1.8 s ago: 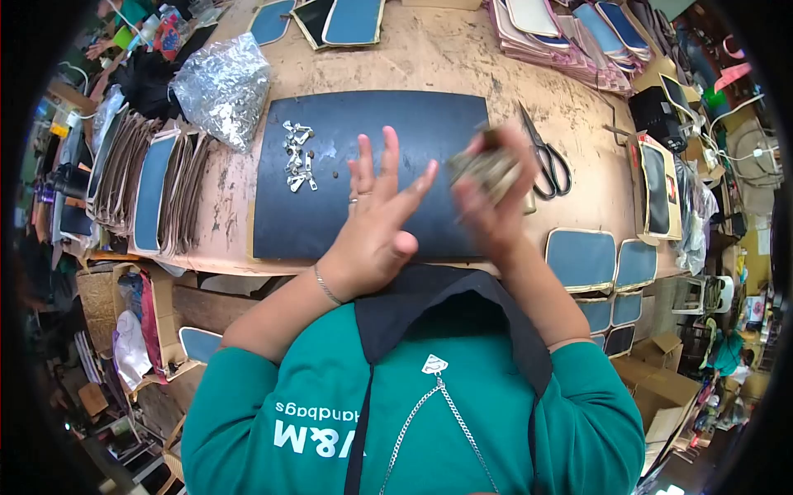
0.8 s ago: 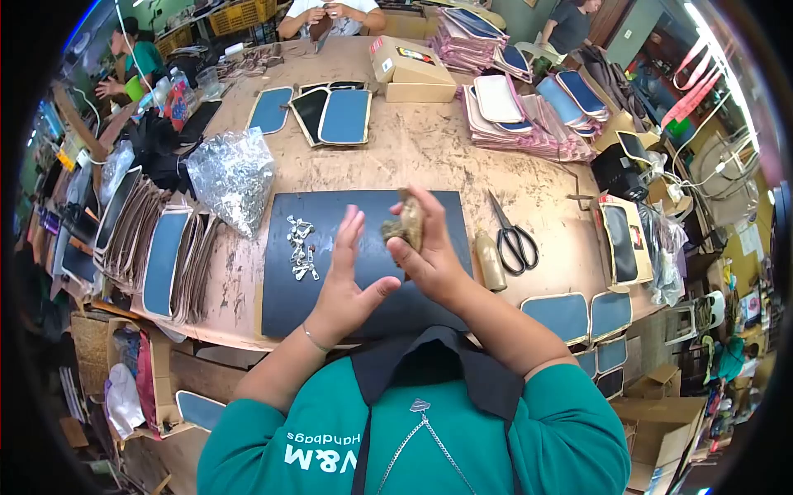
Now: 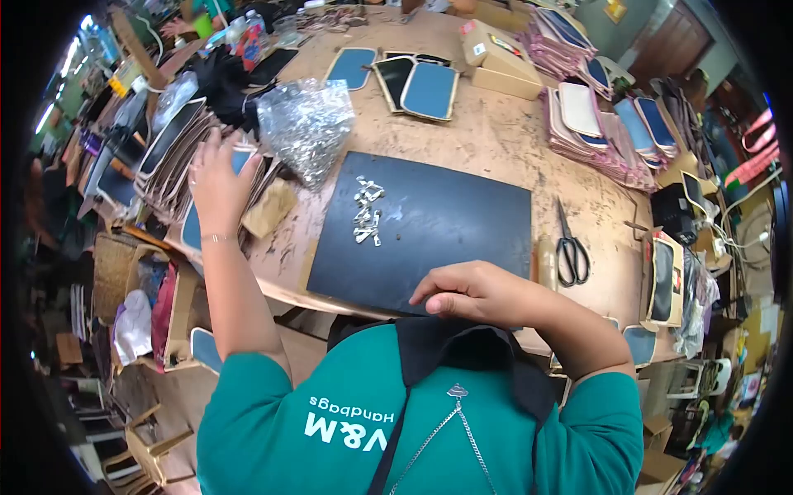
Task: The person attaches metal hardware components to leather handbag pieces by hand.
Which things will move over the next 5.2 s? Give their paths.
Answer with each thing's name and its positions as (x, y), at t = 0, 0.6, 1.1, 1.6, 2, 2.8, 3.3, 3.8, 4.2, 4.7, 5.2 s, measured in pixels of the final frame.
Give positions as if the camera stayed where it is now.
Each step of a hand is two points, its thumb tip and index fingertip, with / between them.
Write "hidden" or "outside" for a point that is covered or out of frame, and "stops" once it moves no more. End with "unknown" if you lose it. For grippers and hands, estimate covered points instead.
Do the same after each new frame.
blue pouch with brown zipper: (204, 213) (224, 179) (229, 180) (240, 184) (436, 243) (445, 259) (443, 262) (442, 262) (444, 260) (472, 266) (468, 275)
stack of black pouches with beige trim: (244, 204) (244, 204) (244, 204) (244, 204) (244, 204) (244, 204) (226, 189) (215, 177) (227, 200) stops
left hand: (255, 163)/(234, 135) (223, 182)/(200, 178) (221, 180)/(203, 173) (228, 170)/(219, 163) (416, 201)/(422, 174) (245, 232)/(231, 182) (228, 222)/(214, 187) (202, 199)/(186, 177) (290, 209)/(276, 174) (498, 186)/(497, 182) (473, 187)/(472, 182)
right hand: (427, 308)/(421, 306) (450, 325)/(440, 311) (453, 325)/(441, 309) (456, 311)/(445, 292) (440, 245)/(470, 189) (478, 251)/(488, 230) (474, 259)/(485, 233) (468, 261)/(482, 230) (476, 258)/(486, 229) (499, 236)/(510, 206) (485, 180)/(483, 182)

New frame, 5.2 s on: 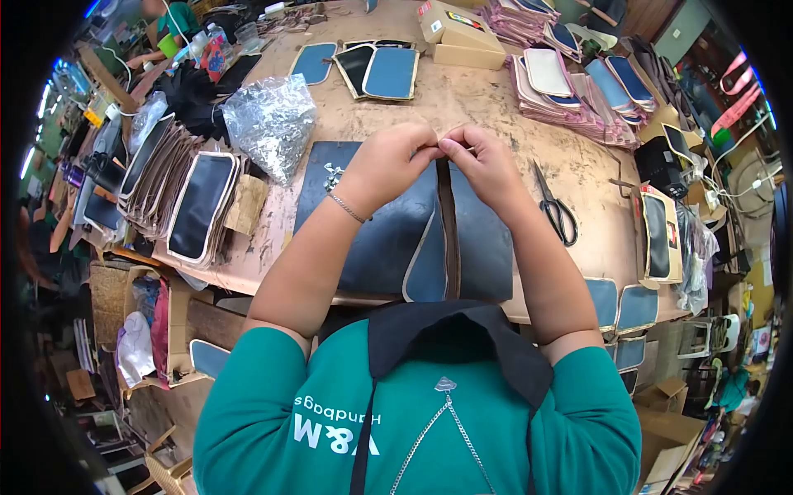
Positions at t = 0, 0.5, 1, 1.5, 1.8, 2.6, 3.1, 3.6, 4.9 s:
blue pouch with brown zipper: (434, 241) (431, 232) (431, 242) (402, 210) (412, 248) (425, 249) (425, 255) (430, 251) (417, 253)
blue panel with beige trim: hidden hidden hidden hidden hidden hidden (428, 23) (359, 77) (359, 77)
left hand: (432, 154)/(430, 149) (431, 148)/(431, 144) (434, 142)/(434, 146) (382, 104)/(386, 109) (433, 140)/(438, 149) (460, 178)/(458, 180) (462, 179)/(460, 183) (463, 181)/(461, 183) (418, 158)/(425, 164)
right hand: (443, 145)/(443, 147) (437, 142)/(437, 146) (434, 170)/(437, 154) (419, 288)/(430, 266) (500, 163)/(494, 122) unknown

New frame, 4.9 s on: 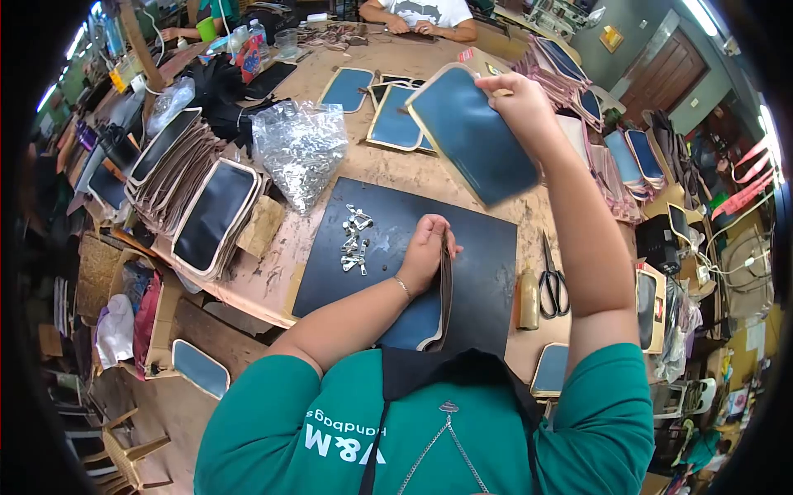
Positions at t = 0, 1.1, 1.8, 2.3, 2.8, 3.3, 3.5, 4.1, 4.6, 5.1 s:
blue pouch with brown zipper: (425, 309) hidden (433, 308) (434, 308) (435, 311) (441, 305) (444, 302) (444, 299) (446, 294) (443, 304)
blue panel with beige trim: (473, 136) (439, 126) (439, 126) hidden hidden hidden hidden hidden hidden hidden
blue panel with beige trim: hidden hidden (476, 123) (430, 131) stops

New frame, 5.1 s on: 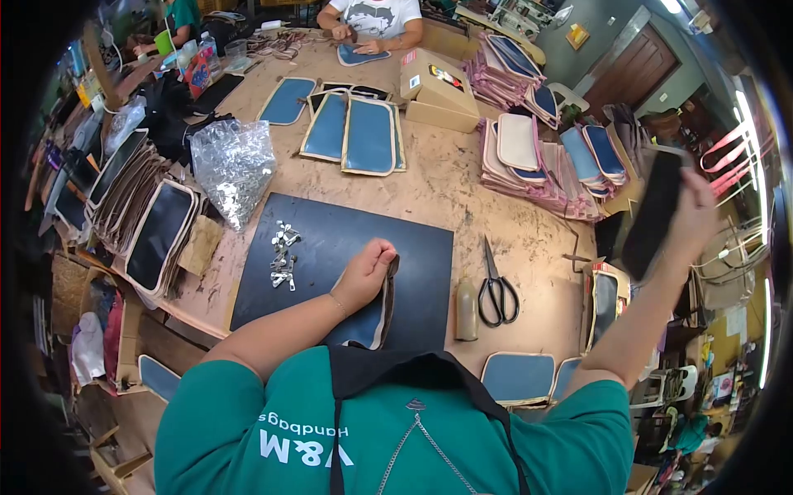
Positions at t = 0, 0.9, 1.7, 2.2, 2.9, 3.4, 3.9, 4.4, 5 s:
blue pouch with brown zipper: (369, 318) (364, 325) (387, 325) (382, 322) (389, 326) (392, 326) (393, 333) (397, 325) (404, 334)
black panel with beige trim: (652, 213) (405, 148) stops
silver zipper slider: hidden hidden hidden hidden hidden (370, 267) (417, 259) (445, 258) (447, 259)
left hand: (391, 253)/(391, 257) (390, 248)/(391, 252) (383, 230)/(389, 226) (328, 213)/(337, 219) (308, 255)/(300, 249) (367, 260)/(371, 260) (413, 254)/(413, 247) (415, 254)/(425, 239) (438, 258)/(449, 247)
right hand: (690, 180)/(688, 168) (392, 253)/(400, 229) (389, 247)/(394, 233) (400, 239)/(400, 241) (411, 251)/(412, 248) (413, 261)/(416, 240) (417, 268)/(422, 256) (440, 260)/(448, 252) (459, 257)/(460, 248)

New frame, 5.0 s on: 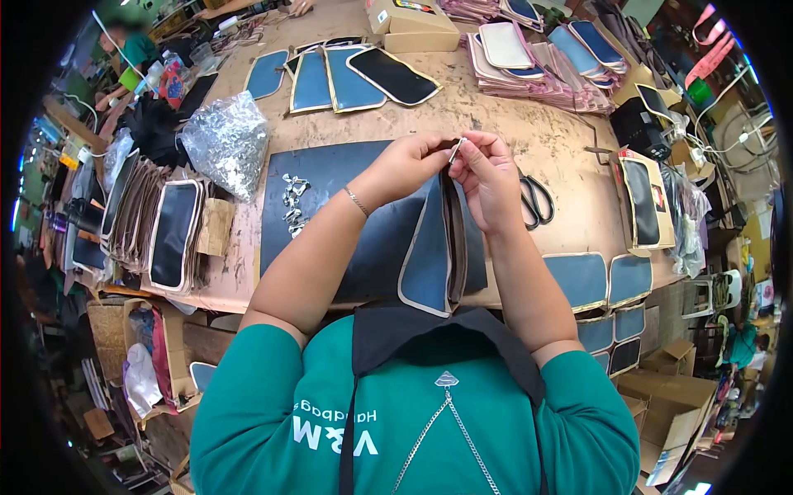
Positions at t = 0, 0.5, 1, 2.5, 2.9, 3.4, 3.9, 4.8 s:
blue pouch with brown zipper: (434, 245) (427, 242) (422, 239) (391, 244) (384, 245) (390, 250) stops
silver zipper slider: (456, 150) (419, 165) (421, 153) (387, 159) (361, 152) (371, 173) (393, 172) (398, 163)
left hand: (448, 155)/(457, 143) (420, 148)/(421, 142) (412, 160)/(415, 142) (363, 142)/(370, 131) (352, 153)/(356, 140) (361, 167)/(364, 154) (382, 176)/(385, 165) (390, 174)/(377, 165)
right hand: (468, 144)/(466, 135) (425, 170)/(429, 159) (432, 162)/(430, 154) (386, 176)/(385, 150) (368, 154)/(370, 154) (378, 177)/(383, 177) (396, 176)/(402, 174) (410, 171)/(402, 156)

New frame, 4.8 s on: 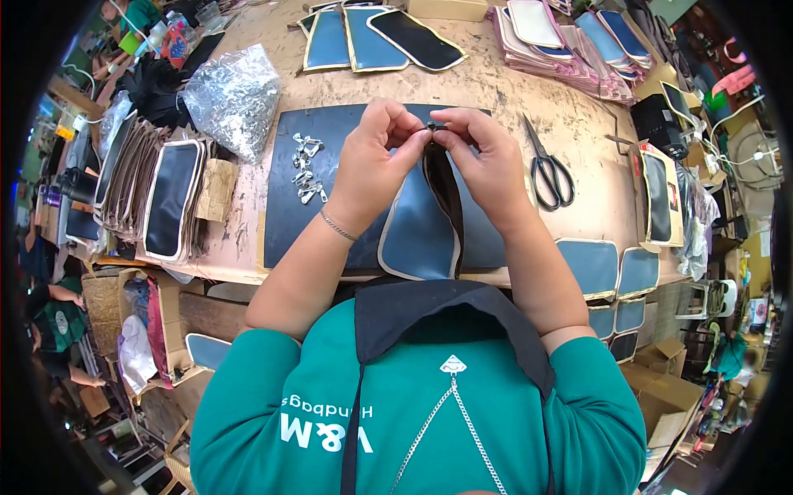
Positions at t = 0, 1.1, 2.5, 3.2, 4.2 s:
blue pouch with brown zipper: (423, 220) (423, 223) (418, 213) (421, 223) (432, 233)
silver zipper slider: (432, 126) (427, 141) (415, 134) hidden hidden
left hand: (422, 138)/(409, 126) (418, 154)/(419, 146) (402, 138)/(402, 133) (420, 155)/(421, 139) (376, 161)/(389, 156)
right hand: (445, 136)/(439, 119) (439, 154)/(443, 139) (425, 143)/(427, 132) (433, 148)/(433, 142) (390, 170)/(392, 158)

